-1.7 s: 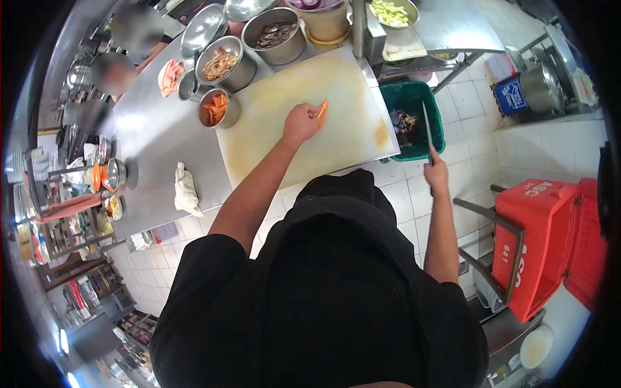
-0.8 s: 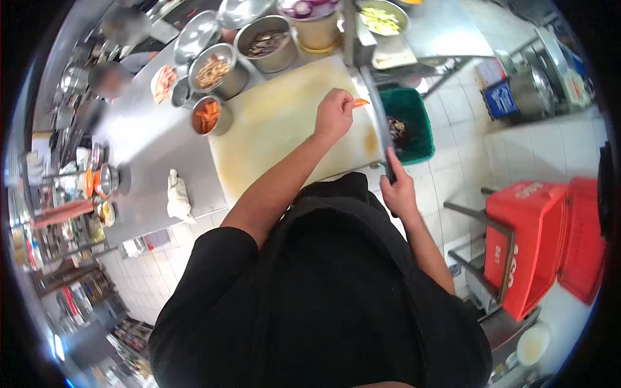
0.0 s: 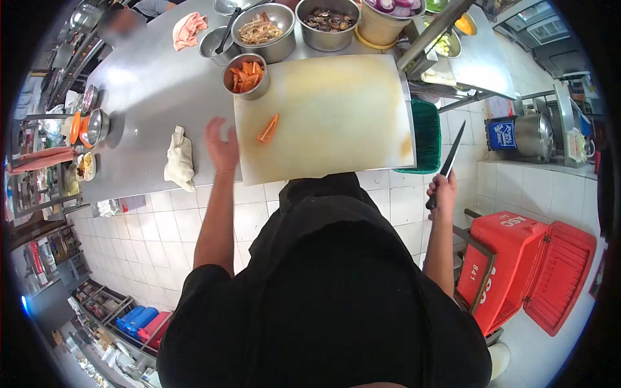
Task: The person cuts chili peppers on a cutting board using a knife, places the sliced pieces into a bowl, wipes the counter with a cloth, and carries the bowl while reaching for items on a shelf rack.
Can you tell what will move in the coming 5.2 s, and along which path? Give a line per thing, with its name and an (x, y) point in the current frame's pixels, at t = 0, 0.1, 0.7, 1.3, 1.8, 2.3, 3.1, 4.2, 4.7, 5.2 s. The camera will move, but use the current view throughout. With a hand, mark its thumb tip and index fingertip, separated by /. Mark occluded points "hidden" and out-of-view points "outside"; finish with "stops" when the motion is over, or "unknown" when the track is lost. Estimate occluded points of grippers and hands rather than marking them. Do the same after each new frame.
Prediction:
large kitchen knife with black handle: (447, 164) (439, 167) (421, 162) (420, 168) (410, 167) (376, 160) (326, 182) (349, 164) (347, 164) (340, 154)
white cloth: (179, 160) (179, 160) (191, 143) (197, 134) (198, 131) (199, 132) (200, 139) stops
orange chili pepper piece: (269, 129) (269, 129) (269, 129) (269, 129) (269, 129) (269, 129) (269, 129) (311, 117) stops
left hand: (231, 129)/(223, 120) (201, 136)/(189, 127) (204, 140)/(193, 129) (213, 128)/(203, 116) (215, 127)/(206, 115) (215, 129)/(205, 117) (246, 147)/(234, 134) (308, 139)/(306, 131) stops
right hand: (436, 176)/(445, 164) (428, 182)/(439, 169) (408, 170)/(418, 158) (410, 171)/(415, 170) (398, 167)/(406, 164) (368, 188)/(377, 173) (345, 212)/(341, 196) (367, 198)/(362, 169) (366, 197)/(359, 168) (357, 183)/(352, 156)

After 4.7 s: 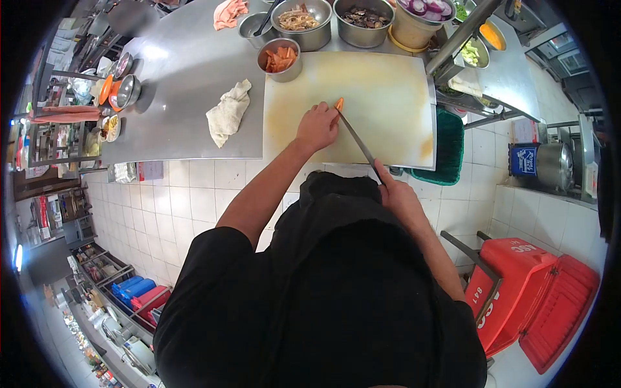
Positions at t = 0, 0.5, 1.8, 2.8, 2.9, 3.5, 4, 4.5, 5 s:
large kitchen knife with black handle: (367, 153) (361, 143) (371, 144) (358, 104) (365, 124) (440, 187) (383, 107) (385, 115) (385, 115)
white cloth: (228, 113) (228, 113) (228, 113) (223, 110) (230, 106) (249, 90) (255, 123) (304, 126) (303, 127)
left hand: (334, 125)/(334, 117) (334, 122)/(335, 117) (324, 116)/(330, 105) (243, 104)/(238, 87) (239, 118)/(230, 101) (259, 102)/(259, 88) (251, 133)/(250, 123) (309, 143)/(302, 124) (306, 139)/(297, 117)
right hand: (381, 189)/(378, 159) (375, 174)/(373, 147) (379, 170)/(383, 147) (358, 130)/(363, 105) (366, 151)/(369, 132) (430, 186)/(440, 174) (396, 142)/(402, 132) (461, 220)/(461, 217) outside

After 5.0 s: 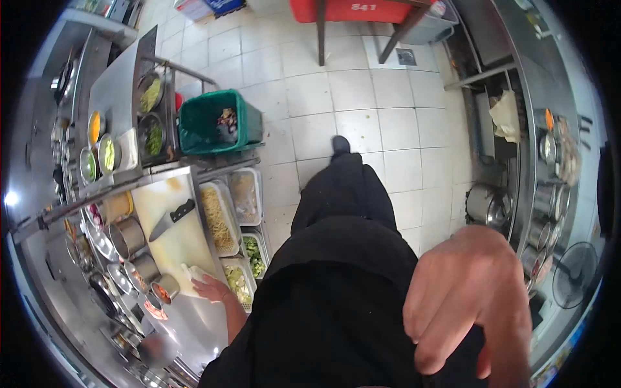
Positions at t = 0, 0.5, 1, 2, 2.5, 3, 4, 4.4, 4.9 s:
white cloth: (196, 277) (205, 285) (205, 285) (205, 285) (205, 285) (208, 289) (218, 314) (263, 349) (223, 333)
left hand: (202, 275)/(192, 281) (279, 239)/(262, 234) (314, 223)/(304, 219) (294, 275)/(299, 269) (317, 287)/(320, 281) (337, 300)/(342, 291) (340, 336)/(345, 326) (323, 342)/(326, 334) (306, 343)/(311, 335)

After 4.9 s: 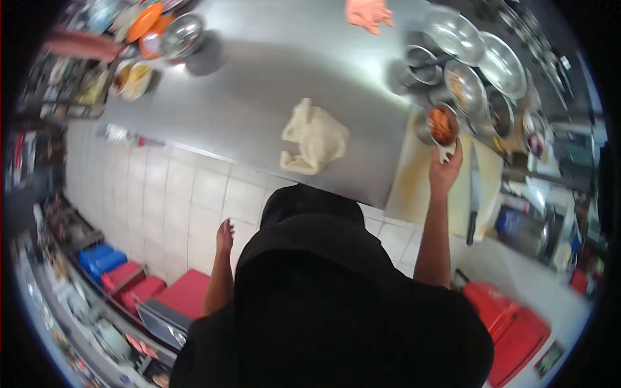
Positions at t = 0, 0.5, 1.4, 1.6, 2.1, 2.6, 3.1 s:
small steel pot of sliced orange peppers: (439, 126) (279, 94) (110, 147) (90, 143) (69, 117) (51, 102) hidden
left hand: (226, 220)/(229, 219) (220, 233)/(224, 232) (155, 223)/(164, 226) (140, 215)/(148, 218) (127, 195)/(134, 197) (95, 180)/(101, 181) (99, 191)/(105, 194)
right hand: (434, 146)/(457, 139) (290, 129)/(294, 116) (114, 159)/(115, 153) (93, 148)/(92, 142) (71, 121)/(69, 118) (49, 107)/(50, 103) unknown

